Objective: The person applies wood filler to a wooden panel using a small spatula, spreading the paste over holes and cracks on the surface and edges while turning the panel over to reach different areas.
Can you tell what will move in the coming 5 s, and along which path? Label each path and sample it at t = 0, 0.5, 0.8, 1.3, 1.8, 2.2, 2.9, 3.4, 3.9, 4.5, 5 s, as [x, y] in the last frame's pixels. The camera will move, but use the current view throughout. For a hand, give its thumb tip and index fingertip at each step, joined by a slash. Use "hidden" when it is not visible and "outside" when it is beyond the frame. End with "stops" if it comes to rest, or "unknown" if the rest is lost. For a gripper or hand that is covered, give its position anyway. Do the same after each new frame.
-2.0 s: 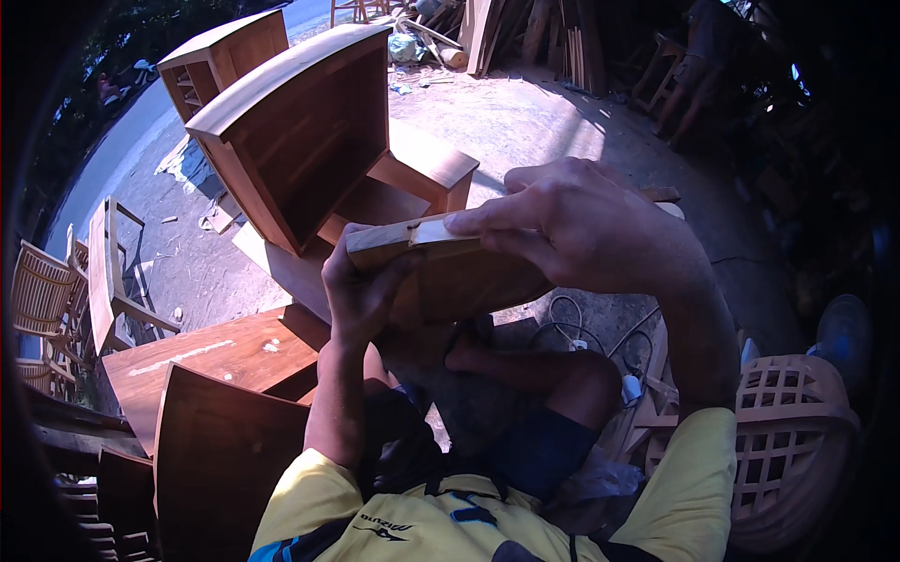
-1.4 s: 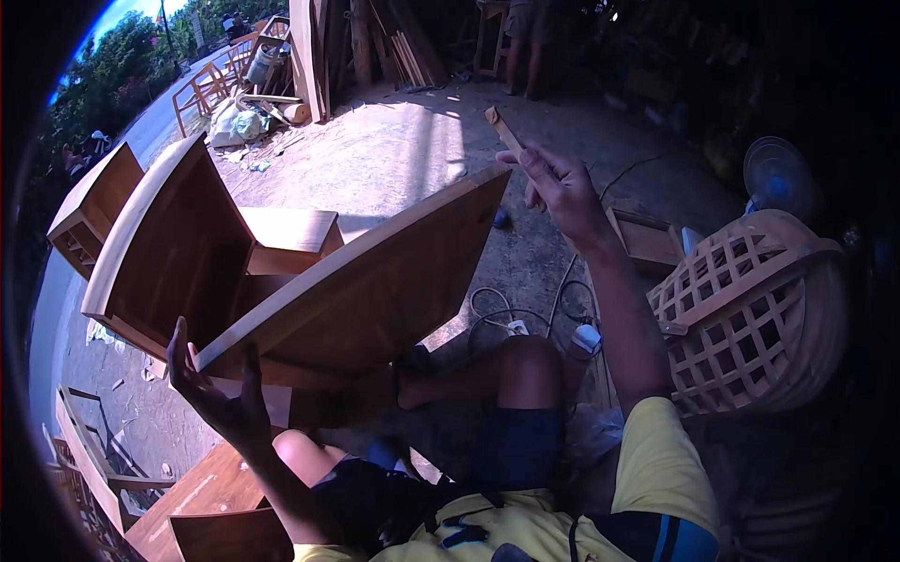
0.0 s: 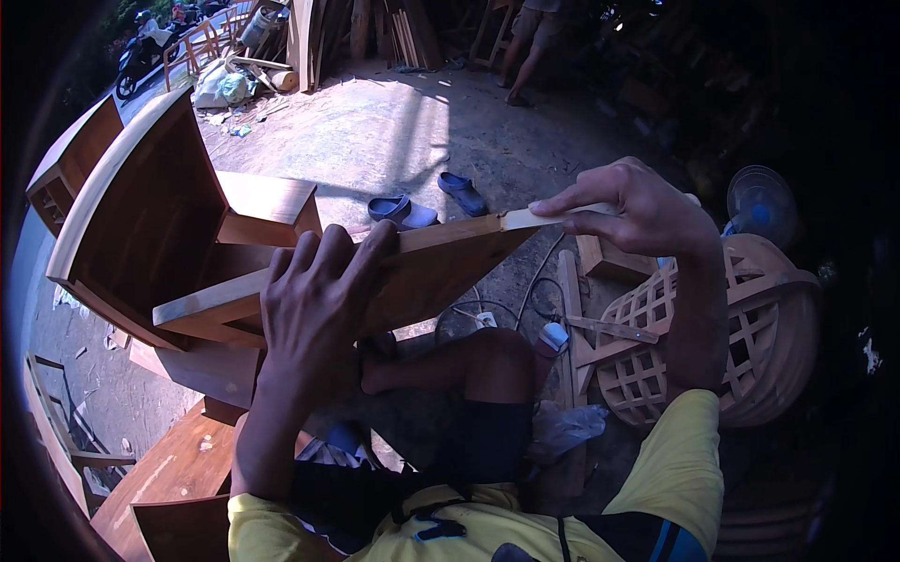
curved wooden door panel: [401, 274] [407, 277] [409, 281] [401, 284] [408, 282] [415, 285] [413, 286] [423, 284] [423, 281] [424, 282] [442, 287]
flat wooden spatula stick: [588, 211] [601, 214] [588, 206] [574, 236] [610, 227] [608, 223] [600, 235] [605, 238] [604, 229] [593, 236] [612, 246]
left hand: [374, 280]/[386, 227] [371, 285]/[379, 233] [370, 286]/[380, 235] [372, 284]/[374, 238] [376, 283]/[382, 235] [387, 289]/[395, 243] [387, 287]/[393, 242] [388, 280]/[396, 235] [390, 281]/[398, 236] [398, 284]/[405, 239] [416, 289]/[426, 244]
right hand: [571, 230]/[541, 207] [581, 230]/[554, 210] [553, 231]/[527, 214] [555, 228]/[533, 219] [579, 238]/[554, 217] [575, 238]/[551, 225] [564, 247]/[540, 229] [571, 250]/[547, 227] [572, 239]/[551, 222] [573, 243]/[547, 225] [580, 254]/[557, 234]

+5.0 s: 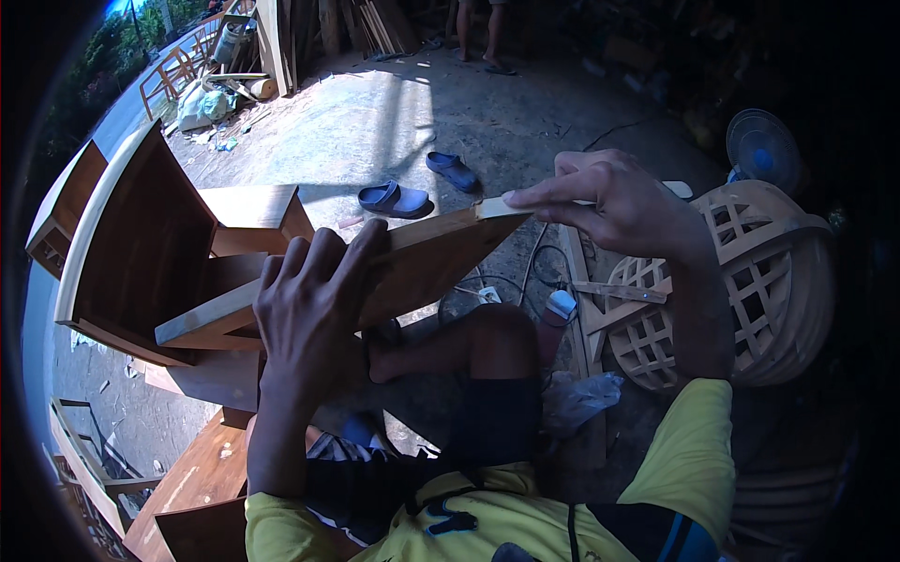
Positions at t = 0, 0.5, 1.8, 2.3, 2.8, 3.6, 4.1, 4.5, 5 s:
curved wooden door panel: [401, 270] [398, 266] [398, 263] [386, 260] [372, 252] [384, 219] [369, 227] [378, 228] [379, 221]
flat wooden spatula stick: [582, 202] [586, 211] [583, 195] [604, 185] [538, 170] [557, 182] [550, 169] [549, 202] [488, 261]
left hand: [376, 275]/[377, 228] [374, 271]/[371, 226] [367, 265]/[363, 221] [361, 251]/[357, 209] [399, 200]/[380, 147] [317, 515]/[361, 512] [250, 230]/[234, 218] [279, 202]/[279, 208] [281, 205]/[279, 206]
right hand: [548, 216]/[518, 197] [554, 223]/[526, 206] [549, 210]/[521, 192] [565, 196]/[548, 174] [506, 156]/[501, 155] [549, 146]/[537, 151] [540, 139]/[535, 148] [568, 169]/[532, 169] [473, 260]/[471, 267]

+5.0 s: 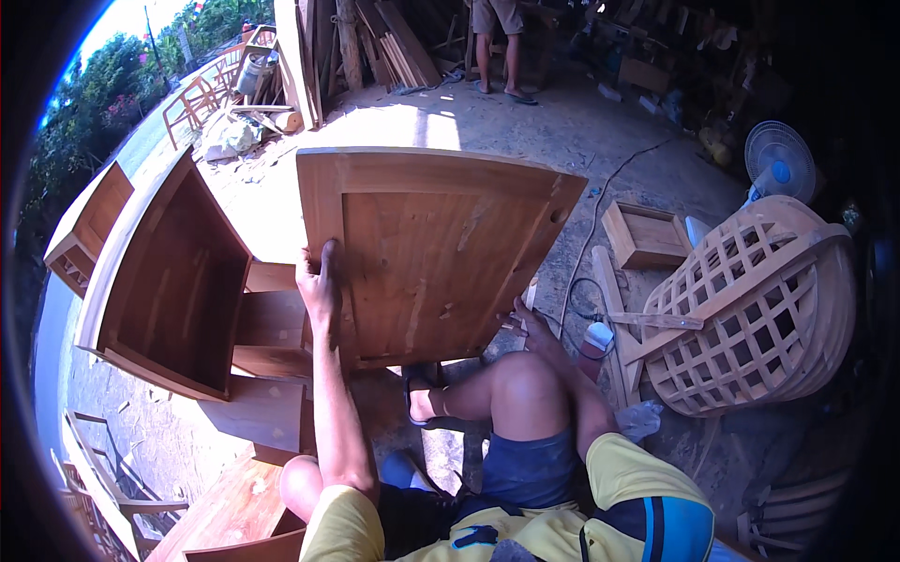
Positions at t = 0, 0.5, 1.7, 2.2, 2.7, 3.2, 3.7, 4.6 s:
curved wooden door panel: [425, 260] [432, 167] [479, 269] [492, 278] [549, 283] [570, 285] [548, 319] [407, 360]
flat wooden spatula stick: [530, 298] [630, 167] [491, 206] [446, 242] [423, 292] [484, 287] [474, 409] [470, 352]
left hand: [327, 243]/[324, 243] [301, 257]/[309, 242] [452, 325]/[477, 321] [470, 328]/[491, 331] [489, 346]/[493, 346] [542, 286]/[506, 166] [521, 272]/[511, 231] [356, 350]/[332, 326]
right hand: [517, 297]/[513, 303] [599, 135]/[597, 140] [465, 230]/[482, 197] [428, 249]/[449, 236] [422, 288]/[430, 282] [399, 297]/[401, 288] [460, 406]/[454, 382] [463, 364]/[423, 307]

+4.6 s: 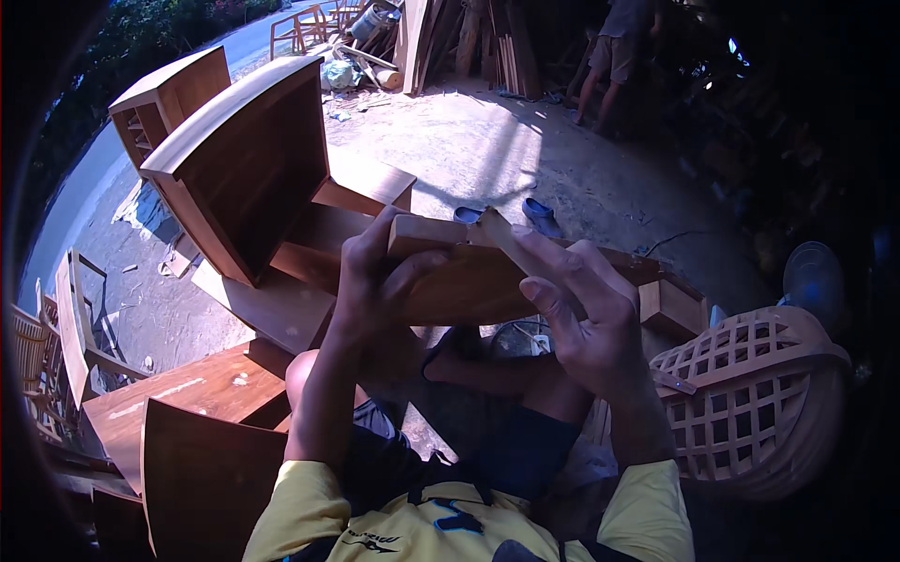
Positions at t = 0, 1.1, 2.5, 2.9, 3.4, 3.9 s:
curved wooden door panel: [478, 281] [444, 280] stops
flat wooden spatula stick: [546, 274] [530, 242] [496, 259] [497, 261] [495, 240] [536, 245]
left hand: [442, 256]/[429, 231] [397, 265]/[386, 247] [402, 263]/[388, 243] [402, 262]/[388, 241] [393, 257]/[380, 242] [388, 256]/[377, 244]
right hand: [532, 286]/[530, 226] [497, 246]/[469, 229] [483, 241]/[459, 235] [483, 268]/[441, 239] [472, 243]/[440, 224] [505, 254]/[479, 238]

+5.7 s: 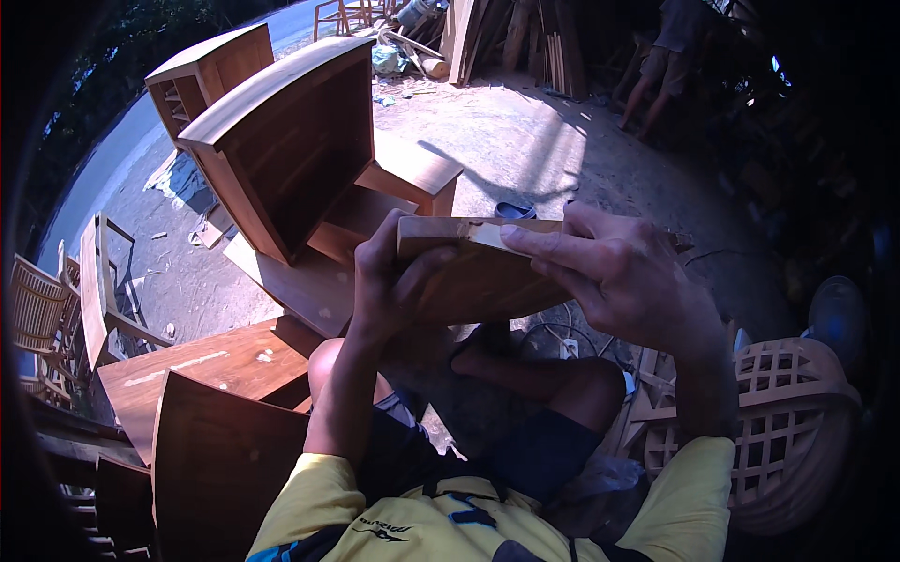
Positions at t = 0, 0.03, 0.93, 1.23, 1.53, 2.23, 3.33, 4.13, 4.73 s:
curved wooden door panel: [485, 281] [485, 282] [518, 271] [530, 280] [519, 285] [539, 272] [501, 272] [471, 277] [473, 280]
flat wooden spatula stick: [570, 260] [570, 261] [719, 218] [664, 276] [655, 258] [645, 235] [662, 414] [538, 489] [554, 518]
left hand: [449, 251]/[435, 236] [448, 251]/[434, 236] [419, 252]/[414, 239] [359, 260]/[348, 237] [305, 290]/[302, 268] [541, 292]/[546, 226] [432, 236]/[437, 199] [418, 211]/[417, 176] [420, 215]/[420, 187]
right hand: [547, 265]/[520, 239] [547, 266]/[521, 239] [688, 203]/[690, 183] [688, 240]/[663, 241] [675, 215]/[650, 235] [646, 206]/[628, 227] [661, 417]/[663, 398] [531, 488]/[533, 489] [554, 514]/[552, 508]

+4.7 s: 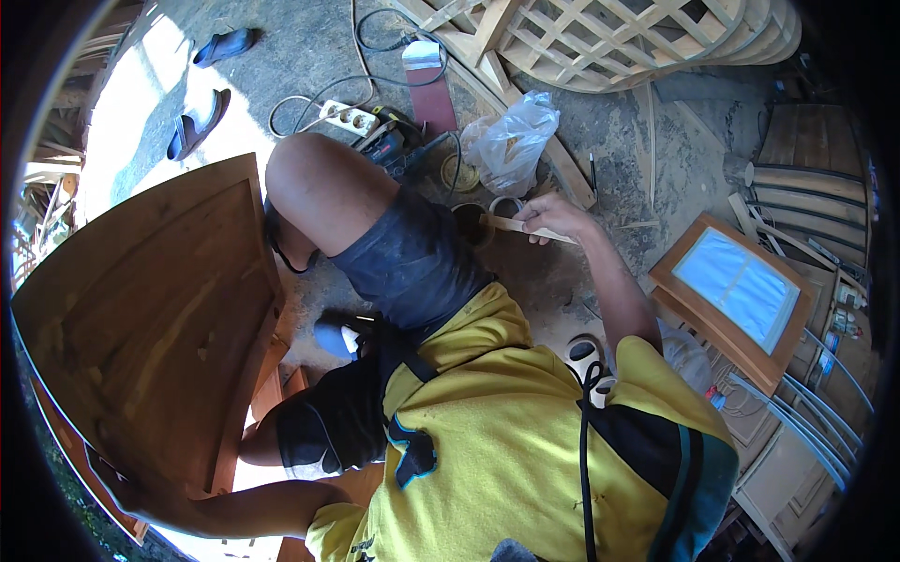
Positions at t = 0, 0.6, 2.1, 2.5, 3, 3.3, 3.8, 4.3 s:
curved wooden door panel: [157, 326] [153, 332] [130, 402] stops
flat wooden spatula stick: [532, 229] [490, 227] hidden hidden hidden hidden hidden hidden
left hand: [108, 442]/[93, 432] [105, 447]/[90, 433] [133, 412]/[118, 414] [132, 416]/[116, 416] [134, 419]/[117, 418] stops
right hand: [526, 228]/[517, 224] [500, 226]/[496, 221] unknown

